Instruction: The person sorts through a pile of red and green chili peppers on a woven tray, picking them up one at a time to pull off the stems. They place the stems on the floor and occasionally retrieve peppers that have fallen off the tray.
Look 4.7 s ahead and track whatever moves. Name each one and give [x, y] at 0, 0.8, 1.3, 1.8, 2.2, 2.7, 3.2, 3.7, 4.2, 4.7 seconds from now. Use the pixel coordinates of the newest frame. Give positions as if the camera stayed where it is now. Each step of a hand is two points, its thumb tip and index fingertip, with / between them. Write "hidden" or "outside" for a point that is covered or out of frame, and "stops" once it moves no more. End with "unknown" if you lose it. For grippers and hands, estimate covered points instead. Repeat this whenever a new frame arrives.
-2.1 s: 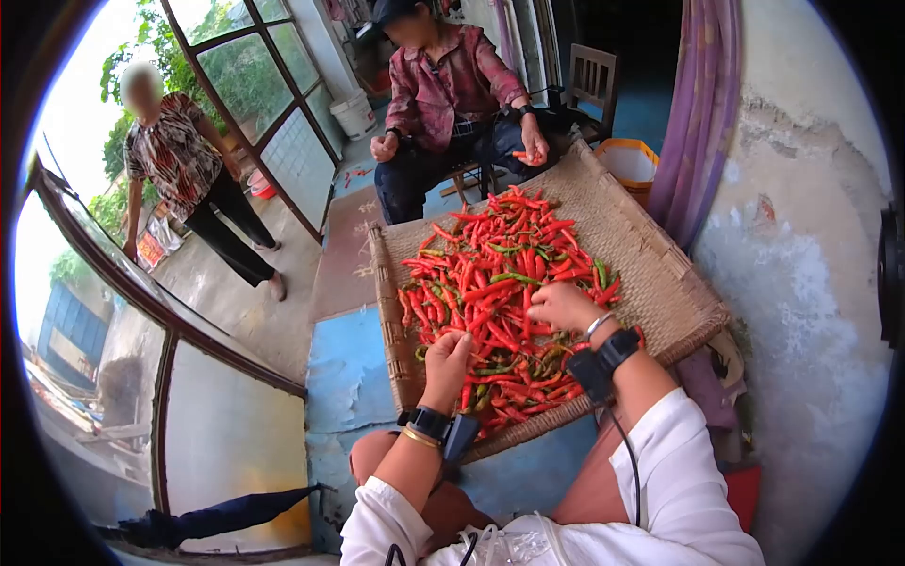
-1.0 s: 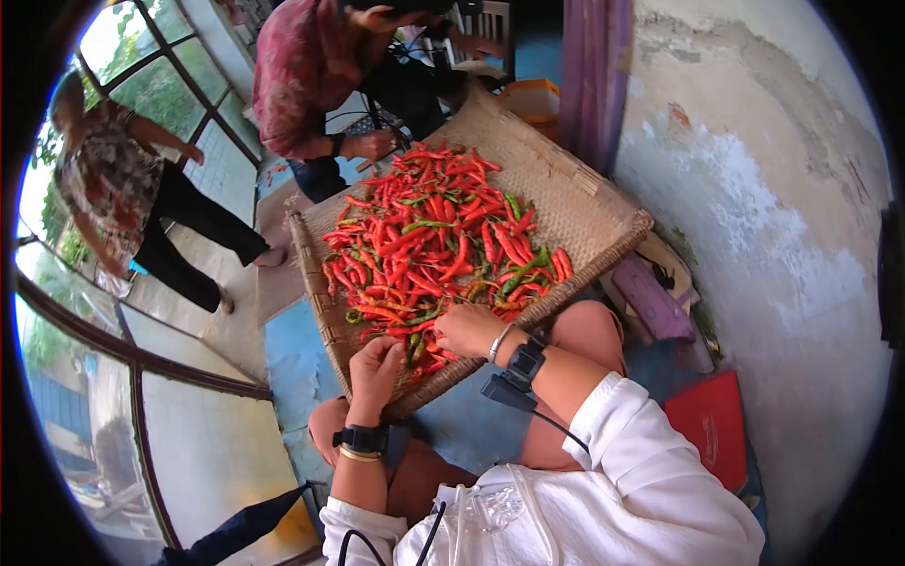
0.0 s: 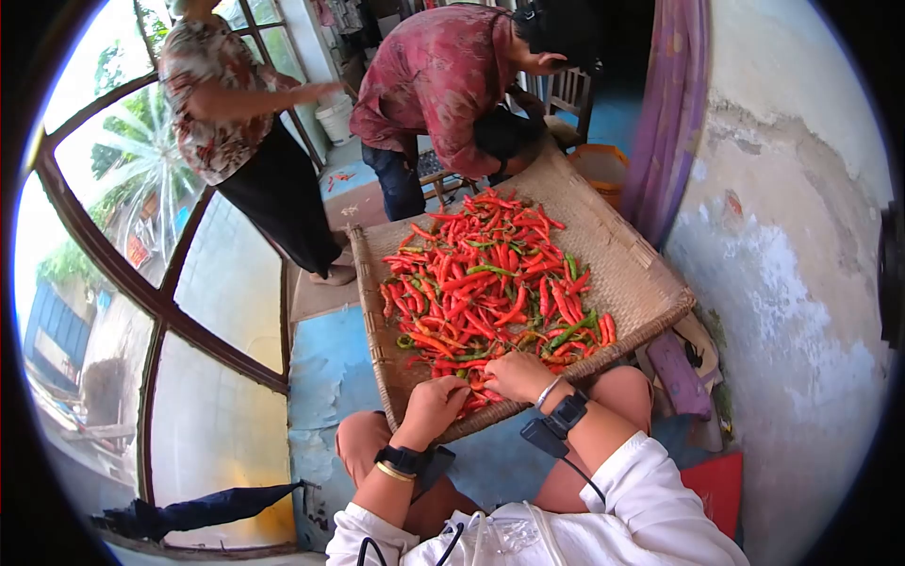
right hand: [488, 383]/[491, 376] [485, 382]/[492, 373] [487, 383]/[491, 374] [486, 384]/[492, 376] [486, 383]/[492, 375] [487, 383]/[490, 375] [491, 393]/[498, 380] [490, 388]/[491, 380] [471, 373]/[464, 370] [450, 394]/[440, 369]

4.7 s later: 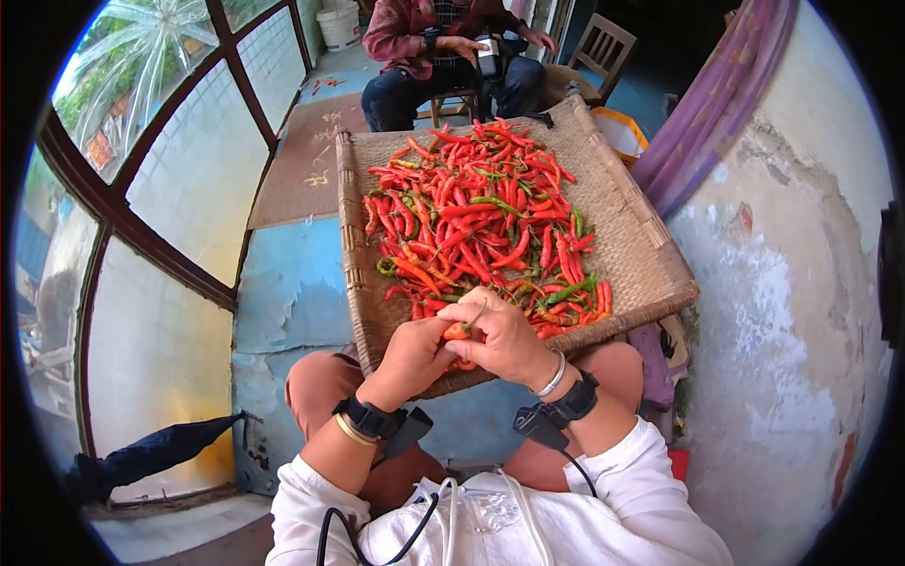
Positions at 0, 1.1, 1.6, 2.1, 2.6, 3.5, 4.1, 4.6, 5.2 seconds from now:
red chili pepper: hidden [462, 232] [443, 252] [458, 214] hidden hidden hidden hidden hidden
left hand: [459, 343]/[459, 327] [430, 249]/[434, 254] [438, 249]/[441, 249] [418, 232]/[423, 238] [403, 224]/[409, 227] [436, 267]/[435, 263] [434, 269]/[435, 255] [443, 267]/[437, 281] [443, 272]/[436, 275]
right hand: [454, 346]/[448, 313] [477, 238]/[475, 223] [454, 268]/[451, 284] [459, 208]/[464, 220] [454, 248]/[468, 246] [488, 183]/[483, 182] [472, 258]/[470, 255] [491, 241]/[489, 246] [445, 245]/[448, 256]

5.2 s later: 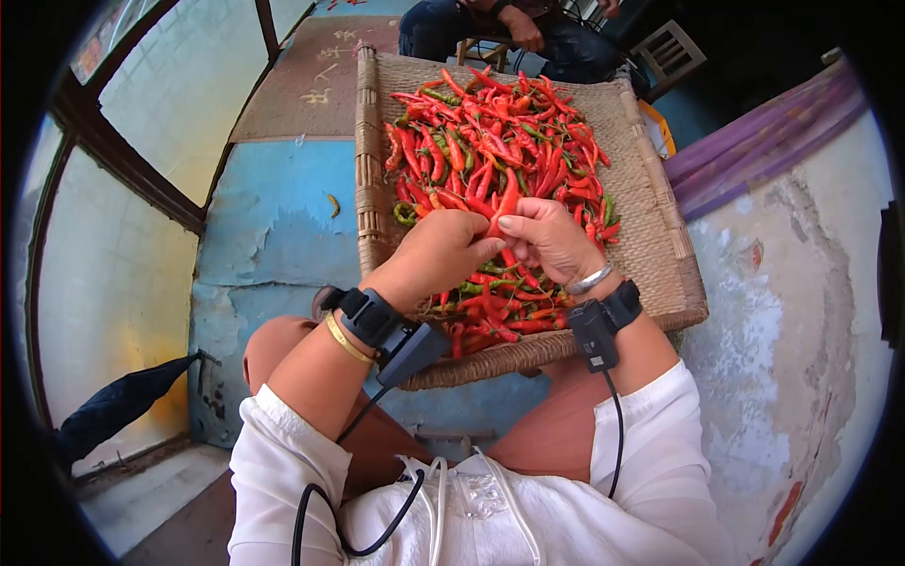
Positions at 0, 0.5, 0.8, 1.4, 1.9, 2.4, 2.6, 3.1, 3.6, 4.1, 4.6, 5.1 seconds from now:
red chili pepper: hidden hidden hidden hidden hidden [558, 198] [575, 204] hidden hidden hidden hidden hidden
straight red chili pepper: hidden hidden hidden hidden hidden hidden hidden hidden hidden [529, 219] [477, 171] [451, 68]
left hand: [494, 242]/[480, 242] [481, 209]/[474, 210] [481, 203]/[481, 201] [484, 195]/[485, 188] [445, 153]/[450, 151] [489, 196]/[491, 193] [505, 215]/[504, 213] [496, 189]/[499, 189] [506, 204]/[508, 204] [535, 253]/[530, 254] [482, 201]/[482, 205] [480, 183]/[484, 165]
right hand: [504, 211]/[501, 224] [508, 186]/[518, 186] [500, 230]/[511, 234] [517, 248]/[521, 250] [498, 212]/[519, 213] [547, 212]/[544, 212] [573, 204]/[569, 206] [569, 171]/[563, 168] [528, 263]/[521, 250] [538, 226]/[537, 193] [592, 197]/[579, 197] [597, 198]/[583, 197]

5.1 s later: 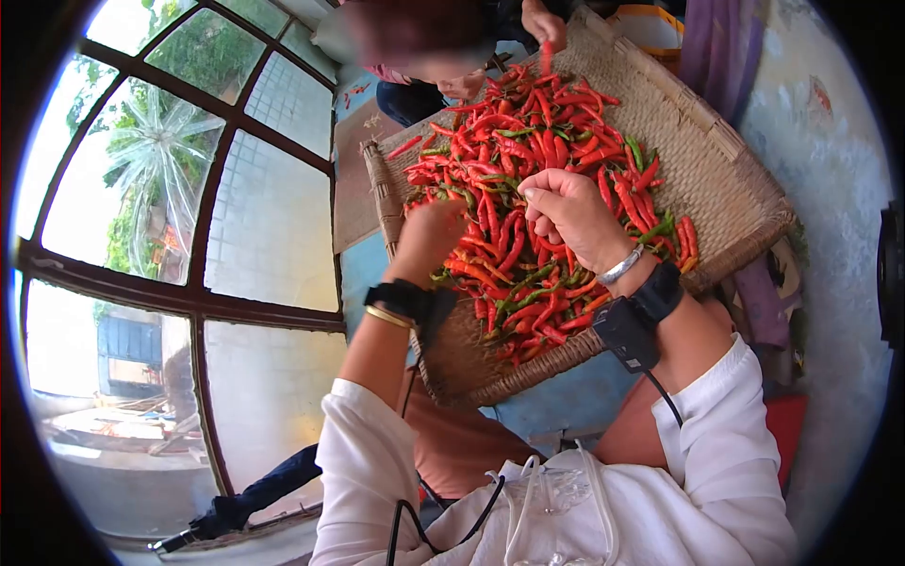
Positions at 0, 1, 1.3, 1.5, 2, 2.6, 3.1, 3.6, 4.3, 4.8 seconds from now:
orange-red chili pepper: hidden [439, 221] [453, 201] hidden hidden hidden hidden hidden hidden hidden
red chili pepper: hidden hidden hidden hidden [488, 220] [427, 164] hidden hidden hidden hidden
curved red chili pepper: hidden hidden hidden hidden hidden hidden hidden [506, 204] [490, 205] [484, 206]
left hand: [461, 226]/[460, 207] [445, 226]/[448, 235] [433, 199]/[438, 202] [484, 229]/[488, 222] [472, 229]/[470, 225] [438, 206]/[434, 197] [525, 252]/[507, 251] [507, 242]/[503, 237] [491, 240]/[496, 249] [482, 241]/[491, 249]
right hand: [529, 191]/[522, 196] [493, 271]/[501, 263] [505, 237]/[512, 239] [501, 236]/[507, 240] [507, 234]/[510, 222] [518, 211]/[519, 218] [520, 205]/[520, 214] [515, 235]/[521, 242] [515, 234]/[515, 236] [506, 238]/[503, 235]

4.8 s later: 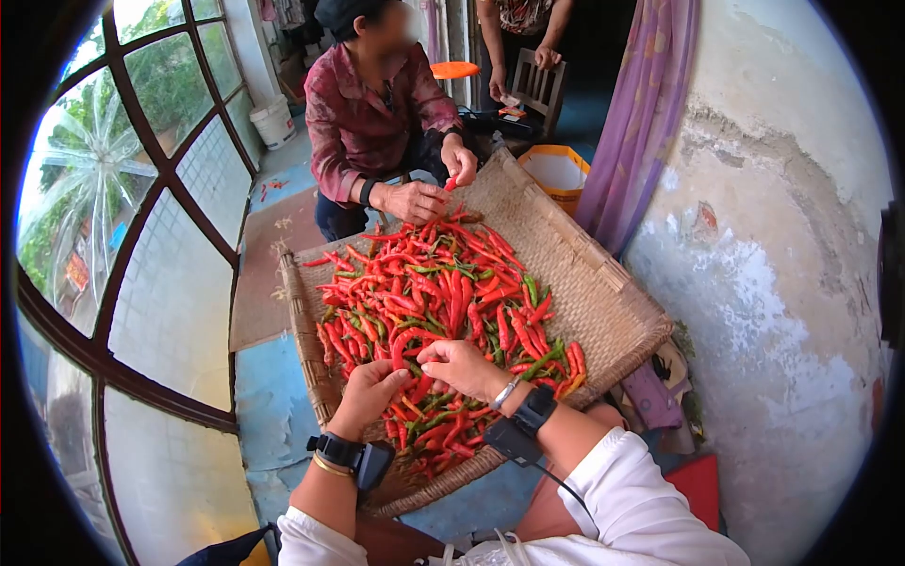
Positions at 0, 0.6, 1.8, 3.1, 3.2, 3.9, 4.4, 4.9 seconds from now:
curved red chili pepper: [404, 338] [413, 356] [417, 349] hidden hidden hidden hidden hidden
left hand: [402, 368]/[409, 376] [415, 378]/[418, 384] [406, 368]/[413, 373] [430, 383]/[429, 376] [428, 383]/[427, 381] [427, 398]/[428, 380] [428, 397]/[429, 376] [439, 394]/[437, 380]
right hand: [423, 367]/[419, 363] [434, 371]/[438, 375] [443, 346]/[440, 354] [435, 374]/[434, 373] [438, 368]/[435, 369] [465, 401]/[454, 390] [475, 383]/[469, 380] [436, 385]/[427, 380]

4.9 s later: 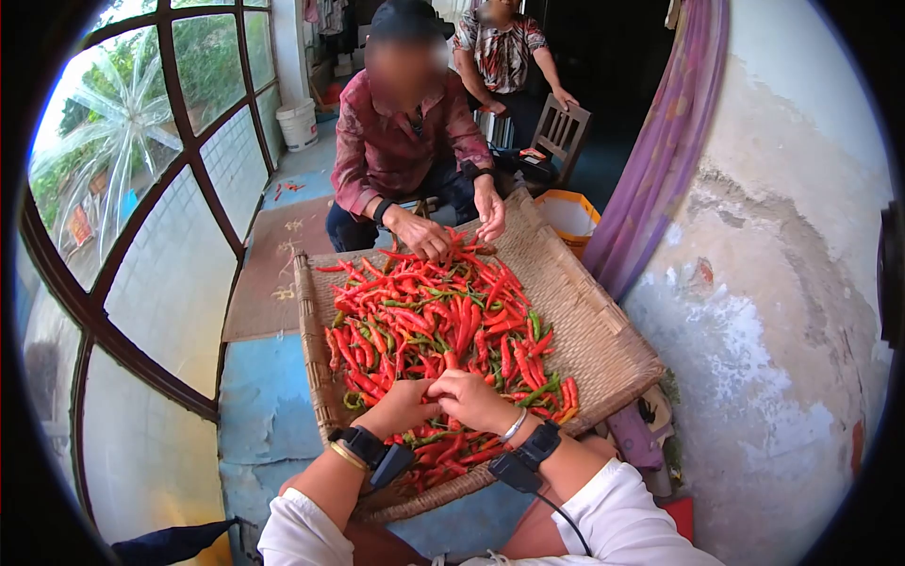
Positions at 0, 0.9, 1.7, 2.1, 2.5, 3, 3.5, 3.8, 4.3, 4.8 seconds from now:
slim red chili pepper: hidden hidden hidden hidden [451, 378] [457, 360] [470, 360] [483, 352] hidden hidden
left hand: [444, 408]/[443, 395] [372, 329]/[382, 341] [429, 420]/[433, 408] [433, 419]/[433, 411] [449, 405]/[446, 403] [442, 405]/[446, 404] [438, 407]/[442, 406] [416, 403]/[417, 394] [411, 408]/[413, 395] [418, 437]/[424, 421]
right hand: [443, 399]/[435, 394] [473, 373]/[475, 374] [468, 429]/[453, 416] [466, 443]/[454, 428] [449, 395]/[443, 388] [457, 374]/[459, 380] [464, 378]/[466, 382] [477, 368]/[480, 372] [437, 403]/[432, 391] [455, 445]/[455, 433]

